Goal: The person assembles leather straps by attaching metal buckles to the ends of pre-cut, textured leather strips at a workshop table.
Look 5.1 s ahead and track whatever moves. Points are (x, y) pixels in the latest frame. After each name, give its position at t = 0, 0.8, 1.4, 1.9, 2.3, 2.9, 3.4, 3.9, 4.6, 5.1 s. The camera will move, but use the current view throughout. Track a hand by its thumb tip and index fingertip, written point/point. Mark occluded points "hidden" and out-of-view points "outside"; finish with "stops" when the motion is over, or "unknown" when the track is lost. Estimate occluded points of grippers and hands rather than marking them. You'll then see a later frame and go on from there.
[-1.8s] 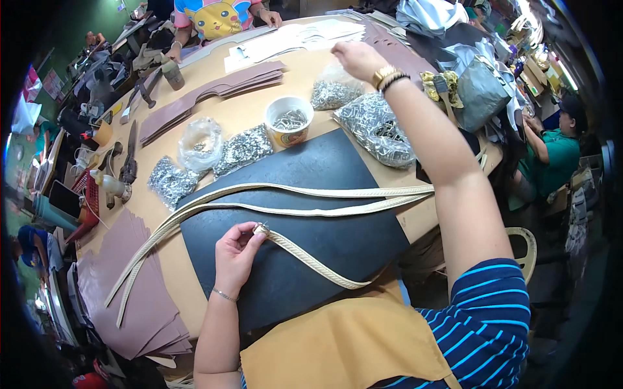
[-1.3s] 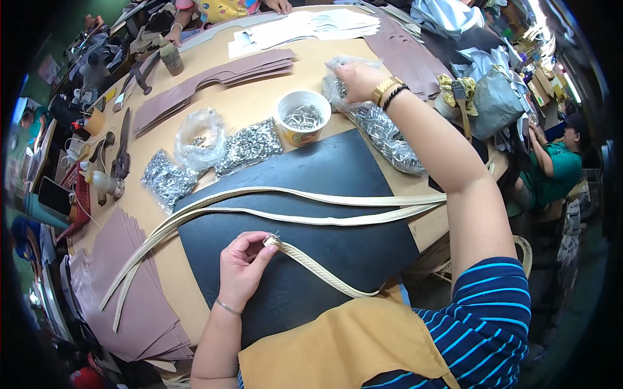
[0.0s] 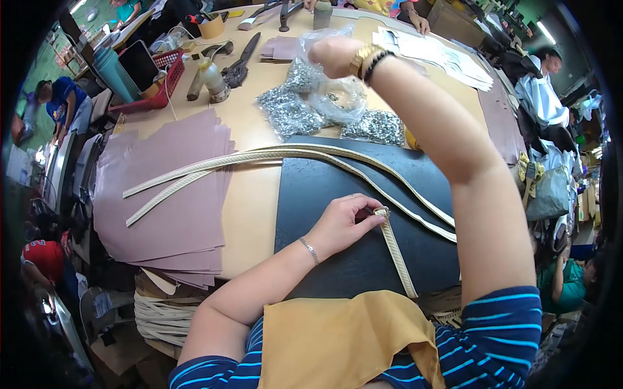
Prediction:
cream textured leather strap with buckle: (401, 265) (397, 257) (402, 267) (399, 260) (398, 265) (396, 252) (396, 253) (399, 255) (390, 252) (389, 249)
left hand: (381, 218)/(380, 209) (371, 200)/(372, 193) (367, 202)/(368, 194) (368, 201)/(372, 195) (364, 197)/(368, 192) (367, 192)/(370, 189) (368, 194)/(371, 191) (372, 201)/(375, 198) (357, 184)/(361, 177) (356, 186)/(358, 179)
right hand: (328, 65)/(318, 61) (373, 158)/(371, 146) (386, 211)/(391, 202) (385, 208)/(388, 200) (378, 207)/(386, 202) (335, 125)/(338, 115) (296, 85)/(297, 83) (355, 120)/(345, 119) (386, 177)/(385, 169) (376, 182)/(373, 177)

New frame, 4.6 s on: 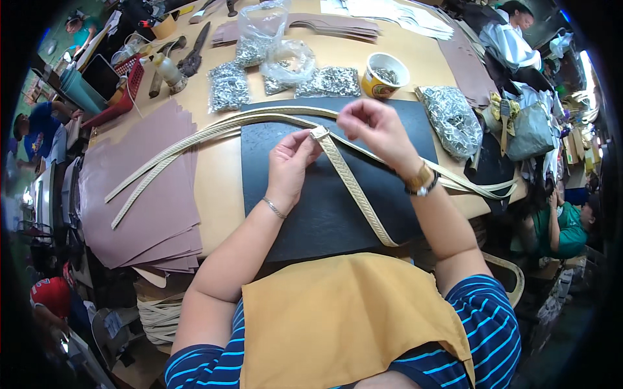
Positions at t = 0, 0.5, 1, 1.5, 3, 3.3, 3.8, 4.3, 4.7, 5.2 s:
cream textured leather strap with buckle: (361, 199) (358, 195) (361, 198) (361, 196) (374, 208) (372, 207) (371, 204) (369, 203) (369, 203) (374, 206)
left hand: (312, 136)/(316, 130) (312, 138)/(314, 132) (322, 140)/(324, 134) (325, 143)/(327, 137) (330, 152)/(330, 144) (329, 152)/(328, 146) (327, 149)/(329, 143) (326, 150)/(328, 143) (333, 155)/(333, 146) (331, 156)/(331, 147)
right hand: (336, 121)/(336, 115) (329, 128)/(327, 125) (281, 75)/(296, 58) (266, 24)/(263, 22) (351, 156)/(351, 151) (349, 157)/(352, 152) (350, 156)/(347, 148) (348, 155)/(343, 151) (350, 152)/(353, 144) (347, 157)/(358, 141)

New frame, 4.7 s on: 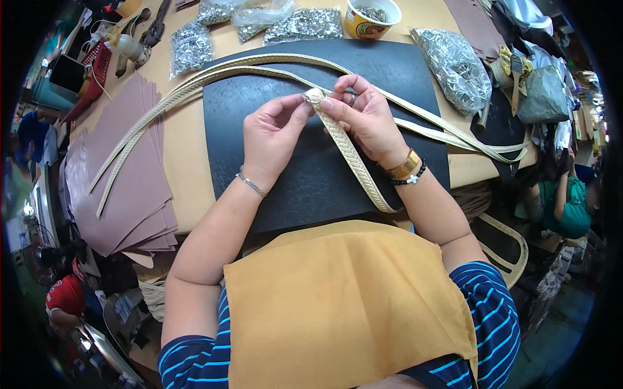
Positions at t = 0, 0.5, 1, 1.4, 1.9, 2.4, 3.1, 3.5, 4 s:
left hand: (308, 107)/(308, 96) (305, 109)/(306, 98) (304, 109)/(302, 100) (308, 107)/(311, 101) (304, 103)/(305, 96) (304, 110)/(281, 88) (306, 110)/(294, 96) (311, 118)/(311, 102) (311, 112)/(311, 100)
right hand: (327, 102)/(331, 92) (322, 109)/(337, 88) (322, 108)/(334, 94) (337, 94)/(338, 82) (325, 104)/(337, 88) (321, 112)/(331, 95) (320, 112)/(334, 92) (320, 113)/(331, 91) (320, 107)/(315, 98)

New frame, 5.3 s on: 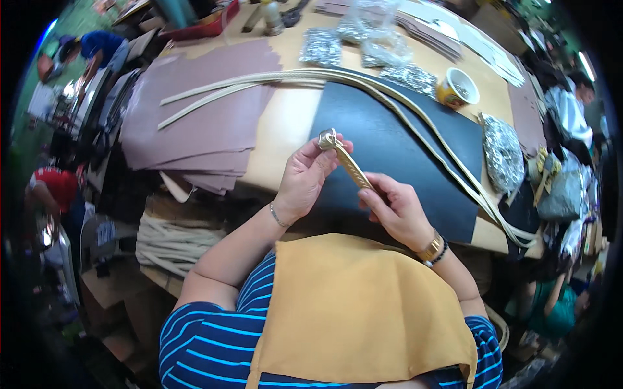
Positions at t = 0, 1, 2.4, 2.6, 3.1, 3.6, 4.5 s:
cream textured leather strap with buckle: (362, 183) (169, 243) hidden hidden hidden hidden hidden
cream textured leather strap: (394, 109) (394, 109) (377, 157) (355, 187) (371, 192) (373, 194) (373, 186)
left hand: (326, 149)/(336, 136) (89, 186)/(84, 180) (288, 215)/(291, 210) (339, 170)/(348, 161) (354, 174)/(353, 155) (350, 178)/(352, 164) (348, 168)/(347, 141)
right hand: (365, 192)/(359, 179) (224, 251)/(227, 247) (397, 176)/(396, 171) (380, 199)/(379, 194) (401, 202)/(390, 217) (400, 204)/(392, 202) (399, 208)/(401, 195)

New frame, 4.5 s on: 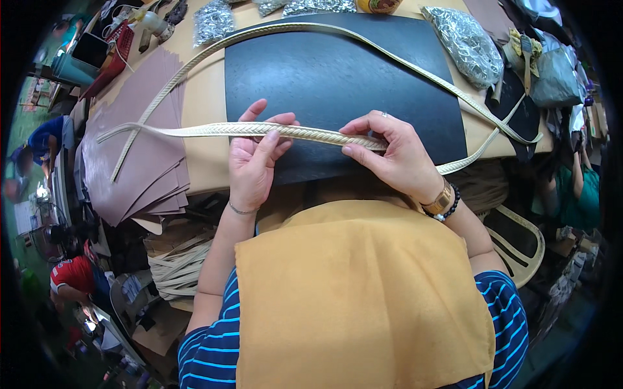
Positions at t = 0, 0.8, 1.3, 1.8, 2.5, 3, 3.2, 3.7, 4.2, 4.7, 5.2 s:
cream textured leather strap: (316, 135) (347, 199) (415, 172) (413, 168) (415, 165) (411, 162) (411, 161) (410, 163) (411, 164) stops
silver metal buckle: hidden hidden hidden hidden (284, 26) (274, 66) (277, 67) (271, 67) (282, 65) (275, 63) (280, 64)
left hand: (272, 131)/(262, 101) (286, 132)/(298, 120) (298, 3)/(299, 5) (375, 0)/outside (269, 22)/(285, 23) (258, 70)/(274, 63) (263, 70)/(272, 64) (268, 70)/(264, 57) (275, 72)/(274, 60) (269, 70)/(269, 61) (283, 74)/(274, 62)
right hand: (351, 150)/(348, 134) (398, 164)/(387, 123) (347, 55)/(331, 68) (336, 63)/(324, 77) (341, 62)/(324, 64) (334, 69)/(319, 75) (331, 75)/(318, 81) (326, 82)/(317, 88) (323, 93)/(316, 95) (322, 95)/(316, 99) (323, 94)/(317, 101)

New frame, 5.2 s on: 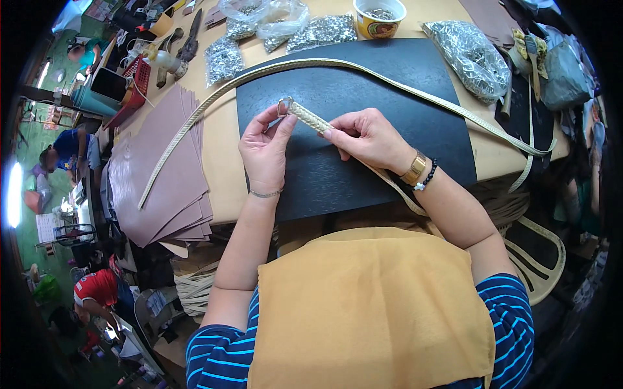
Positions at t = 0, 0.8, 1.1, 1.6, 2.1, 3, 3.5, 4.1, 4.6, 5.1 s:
cream textured leather strap: (411, 203) (408, 204) (407, 201) (409, 203) (393, 202) (372, 208) (369, 213) (380, 211) (382, 206) (382, 202)
silver metal buckle: (286, 106) (286, 108) (283, 98) (303, 106) (321, 97) (332, 108) (335, 118) (342, 104) (338, 113) (333, 108)
left hand: (289, 116)/(281, 104) (266, 111)/(281, 103) (271, 109)/(281, 102) (293, 113)/(295, 105) (319, 100)/(318, 94) (327, 112)/(326, 101) (328, 117)/(328, 99) (330, 114)/(341, 104) (325, 115)/(330, 111) (332, 118)/(331, 112)
right hand: (327, 133)/(324, 139) (330, 133)/(325, 136) (329, 135)/(324, 137) (331, 130)/(328, 133) (328, 122)/(327, 124) (335, 106)/(331, 100) (341, 119)/(341, 113) (359, 107)/(354, 99) (345, 118)/(347, 110) (347, 123)/(346, 114)

